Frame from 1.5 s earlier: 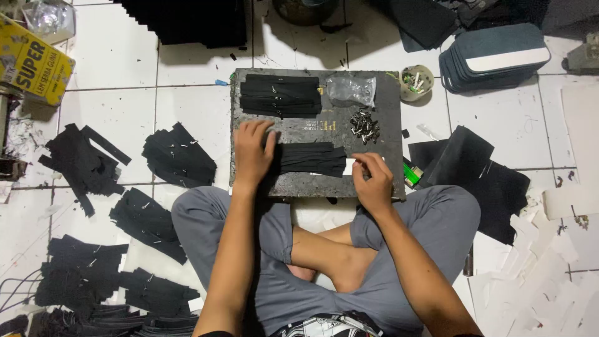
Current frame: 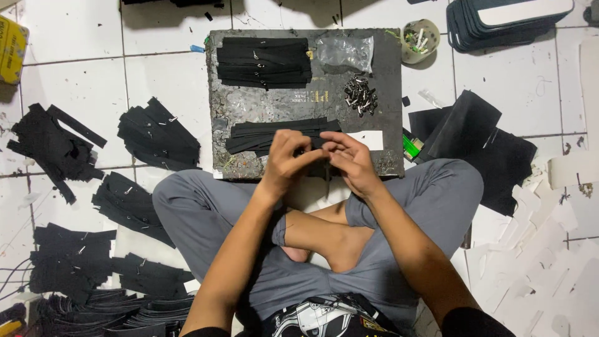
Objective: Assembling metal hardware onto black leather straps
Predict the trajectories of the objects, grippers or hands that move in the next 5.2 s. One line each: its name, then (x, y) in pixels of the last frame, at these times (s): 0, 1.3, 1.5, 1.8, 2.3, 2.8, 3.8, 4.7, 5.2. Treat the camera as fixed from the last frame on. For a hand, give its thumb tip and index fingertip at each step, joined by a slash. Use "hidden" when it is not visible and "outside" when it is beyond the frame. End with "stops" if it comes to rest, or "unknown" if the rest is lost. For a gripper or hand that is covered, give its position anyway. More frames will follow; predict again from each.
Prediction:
black zipper strip: (323, 157) (324, 155) (326, 162) (326, 171) (331, 164) stops
metal zipper slider: hidden hidden hidden hidden hidden hidden (370, 115) (356, 127) (353, 134)
left hand: (322, 151)/(323, 152) (323, 146)/(318, 123) (329, 154)/(327, 135) (329, 150)/(330, 147) (325, 153)/(329, 155) (328, 147)/(331, 143) stops
right hand: (329, 156)/(325, 134) (334, 155)/(343, 121) (338, 146)/(338, 141) (334, 154)/(335, 151) (333, 151)/(334, 147) (340, 144)/(339, 141) (368, 116)/(373, 112) (365, 131)/(361, 125) (361, 134)/(358, 124)

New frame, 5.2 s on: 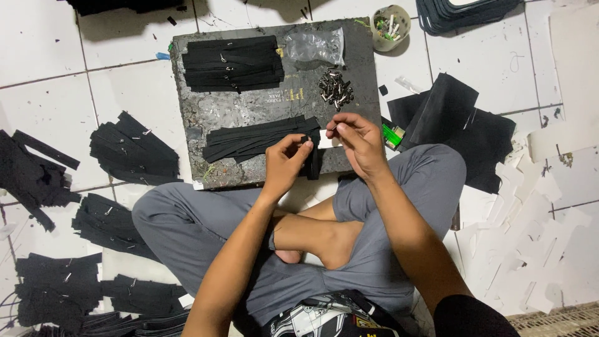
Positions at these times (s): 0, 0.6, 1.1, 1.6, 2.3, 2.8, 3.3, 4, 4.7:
metal zipper slider: (332, 127) (324, 129) (320, 141) (317, 144) (314, 143) stops
right hand: (340, 126)/(336, 117) (331, 132)/(328, 121) (321, 141)/(322, 132) (322, 145)/(319, 139) (320, 145)/(318, 139) (320, 142)/(319, 134) (319, 138)/(313, 137) (319, 138)/(315, 136) (315, 142)/(315, 136)

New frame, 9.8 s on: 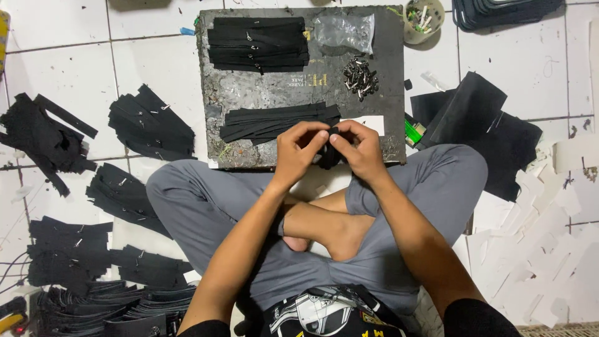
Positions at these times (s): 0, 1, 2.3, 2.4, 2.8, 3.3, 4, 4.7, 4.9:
black zipper strip: (328, 150) (323, 140) (316, 132) (316, 131) (297, 119) (254, 45) (257, 53) stops
metal zipper slider: (332, 130) (319, 139) (314, 138) (313, 138) (297, 118) (253, 40) (256, 44) hidden hidden
black zipper strip: hidden hidden hidden hidden hidden hidden hidden (310, 131) (319, 143)
left hand: (325, 135)/(328, 131) (312, 123)/(315, 126) (296, 120)/(297, 126) (295, 120)/(297, 126) (263, 107)/(263, 112) (212, 52)/(205, 52) (286, 122)/(284, 113) (295, 123)/(296, 121) (303, 135)/(305, 130)
right hand: (332, 138)/(333, 136) (333, 137)/(330, 137) (327, 138)/(327, 138) (328, 138)/(327, 138) (336, 126)/(335, 112) (299, 32)/(294, 14) (345, 125)/(342, 117) (337, 120)/(336, 112) (337, 127)/(330, 122)

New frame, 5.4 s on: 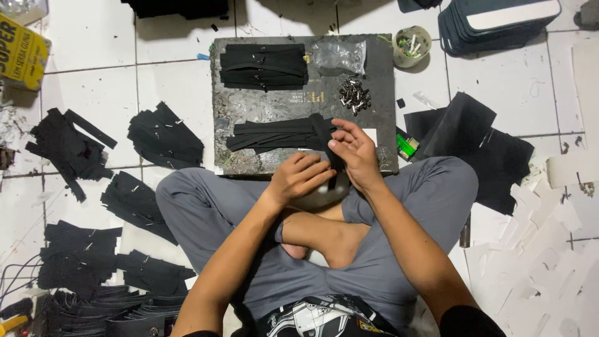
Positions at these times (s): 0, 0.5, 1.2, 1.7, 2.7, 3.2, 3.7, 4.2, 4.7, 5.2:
black zipper strip: (329, 150) (317, 148) (321, 160) stops
metal zipper slider: hidden hidden hidden hidden (348, 112) (343, 128) (341, 130) (342, 129) (342, 133) (332, 147)
left hand: (330, 172)/(332, 171) (313, 129)/(314, 128) (318, 142)/(319, 144) (314, 142)/(317, 141) (317, 141)/(317, 140) (314, 140)/(315, 140) (315, 140)/(316, 139) (314, 138)/(316, 138) (317, 141)/(319, 139) (323, 148)/(323, 147)
right hand: (330, 143)/(335, 120) (321, 153)/(327, 124) (325, 144)/(326, 139) (325, 142)/(325, 139) (352, 118)/(351, 115) (353, 127)/(352, 118) (348, 128)/(344, 124) (343, 131)/(344, 122) (344, 130)/(342, 123) (333, 142)/(333, 136)

